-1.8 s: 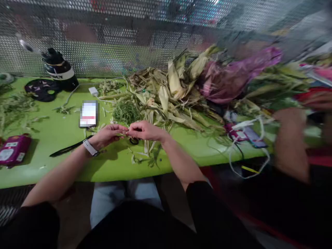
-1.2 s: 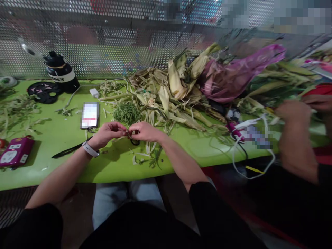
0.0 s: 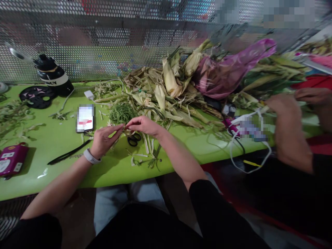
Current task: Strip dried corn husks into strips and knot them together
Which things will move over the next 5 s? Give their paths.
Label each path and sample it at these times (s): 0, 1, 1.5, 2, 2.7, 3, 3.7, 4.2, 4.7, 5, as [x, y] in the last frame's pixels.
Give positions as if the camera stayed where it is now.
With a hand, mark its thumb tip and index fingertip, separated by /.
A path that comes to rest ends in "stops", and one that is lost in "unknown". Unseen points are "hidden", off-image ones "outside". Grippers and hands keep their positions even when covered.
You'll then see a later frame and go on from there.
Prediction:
pale corn husk strip: [124, 128] [123, 130] [121, 128] [120, 136] [124, 134] [125, 137] [126, 134] [124, 134] [124, 137] [126, 137]
left hand: [122, 132]/[124, 126] [114, 127]/[116, 132] [120, 128]/[119, 132] [120, 126]/[118, 133] [122, 134]/[120, 133] [127, 138]/[125, 137] [124, 137]/[122, 137] [123, 135]/[121, 135] [122, 134]/[121, 132] [122, 136]/[123, 132]
right hand: [127, 130]/[126, 129] [126, 126]/[129, 126] [127, 125]/[131, 125] [124, 129]/[128, 131] [127, 129]/[130, 129] [123, 133]/[126, 133] [130, 136]/[125, 134] [127, 131]/[128, 133] [126, 135]/[127, 135] [129, 137]/[128, 134]

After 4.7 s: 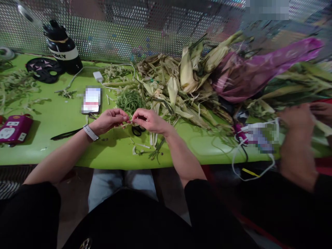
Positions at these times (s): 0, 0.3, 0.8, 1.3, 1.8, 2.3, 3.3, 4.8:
pale corn husk strip: [130, 123] [131, 124] [129, 121] [129, 118] [129, 117] [129, 115] [125, 121] [129, 113]
left hand: [128, 120]/[127, 118] [127, 122]/[129, 119] [128, 121]/[127, 118] [126, 118]/[128, 116] [128, 118]/[129, 114] [127, 118]/[130, 115] [123, 113]/[123, 111] [125, 116]/[128, 107]
right hand: [133, 122]/[133, 122] [135, 124]/[134, 121] [132, 124]/[131, 124] [132, 118]/[131, 119] [130, 118]/[129, 119] [131, 117]/[130, 118] [133, 120]/[131, 121] [137, 107]/[137, 109]

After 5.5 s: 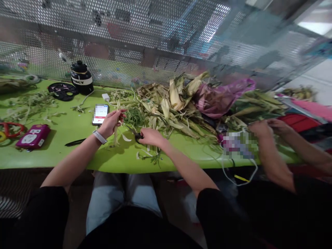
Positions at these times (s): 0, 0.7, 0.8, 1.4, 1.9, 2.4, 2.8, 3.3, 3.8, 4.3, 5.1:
pale corn husk strip: [118, 124] [112, 130] [113, 129] [117, 125] [119, 126] [119, 126] [119, 126] [118, 126] [116, 128] stops
black-handled scissors: [138, 136] [143, 130] [145, 131] [136, 123] [134, 119] [134, 120] [135, 120] [135, 120] [139, 121] [138, 124] [137, 124]
right hand: [140, 141]/[142, 138] [143, 134]/[145, 133] [143, 131]/[145, 131] [133, 129]/[137, 126] [135, 127]/[139, 122] [135, 128]/[139, 123] [136, 128]/[140, 126] [136, 128]/[141, 127] [142, 123]/[140, 129] [142, 127]/[140, 131] [142, 127]/[139, 132]

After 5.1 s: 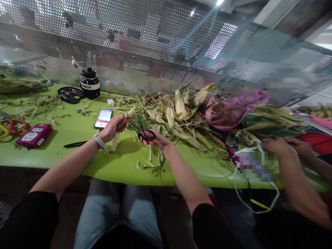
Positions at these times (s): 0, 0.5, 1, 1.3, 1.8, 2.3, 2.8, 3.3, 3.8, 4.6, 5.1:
pale corn husk strip: [117, 134] [117, 134] [117, 134] [116, 125] [122, 124] [140, 120] [145, 127] [147, 128] [146, 123] [139, 126] [146, 124]
black-handled scissors: [139, 129] [140, 130] [142, 131] [144, 136] [142, 142] stops
left hand: [124, 116]/[131, 120] [125, 118]/[127, 127] [125, 120]/[132, 121] [118, 112]/[121, 110] [120, 110]/[124, 113] [130, 120]/[128, 117] [128, 120]/[132, 125] [138, 138]/[137, 141] [137, 130]/[138, 135] [139, 135]/[142, 129] [139, 137]/[145, 135]
right hand: [144, 132]/[141, 139] [144, 131]/[141, 138] [139, 135]/[143, 136] [142, 139]/[146, 138] [144, 146]/[144, 140] [159, 121]/[157, 117] [155, 123]/[156, 118] [156, 117]/[157, 113] [152, 125]/[153, 117] [134, 148]/[134, 149] [153, 119]/[153, 125]

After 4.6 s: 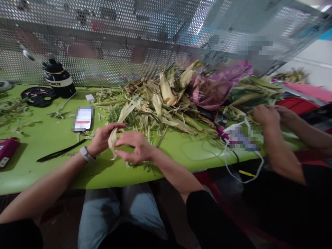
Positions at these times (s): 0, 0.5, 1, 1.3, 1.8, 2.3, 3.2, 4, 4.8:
pale corn husk strip: [118, 124] [127, 120] [124, 120] [128, 126] [127, 127] [129, 132] [124, 134] [105, 123] [112, 124]
left hand: [121, 134]/[124, 127] [122, 136]/[129, 133] [113, 122]/[118, 121] [122, 134]/[123, 127] [128, 135]/[124, 141] [127, 137]/[121, 139] [125, 129]/[127, 140] [105, 114]/[112, 113] [110, 119]/[113, 118]
right hand: [115, 152]/[115, 153] [133, 114]/[136, 120] [138, 114]/[133, 123] [141, 111]/[137, 122] [135, 117]/[132, 130] [134, 122]/[132, 132] [128, 136]/[135, 143] [124, 124]/[126, 126] [113, 137]/[116, 139]

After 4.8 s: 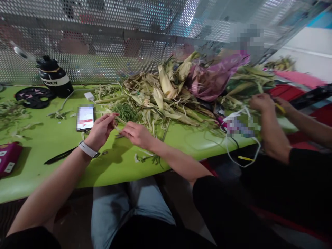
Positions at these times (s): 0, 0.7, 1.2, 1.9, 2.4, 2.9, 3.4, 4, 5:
pale corn husk strip: [118, 121] [132, 114] [128, 119] [121, 120] [123, 120] [123, 120] [129, 126] [131, 134] [132, 132]
left hand: [115, 115]/[118, 115] [127, 125]/[127, 126] [124, 123]/[125, 124] [128, 128]/[126, 130] [124, 124]/[122, 125] [126, 126]/[126, 126] [131, 134]/[130, 133] [133, 138]/[133, 139] [131, 134]/[130, 128]
right hand: [120, 134]/[122, 136] [131, 117]/[130, 122] [129, 121]/[133, 126] [125, 127]/[125, 129] [130, 120]/[132, 124] [129, 122]/[131, 126] [129, 119]/[130, 120] [125, 123]/[121, 120] [127, 125]/[134, 129]

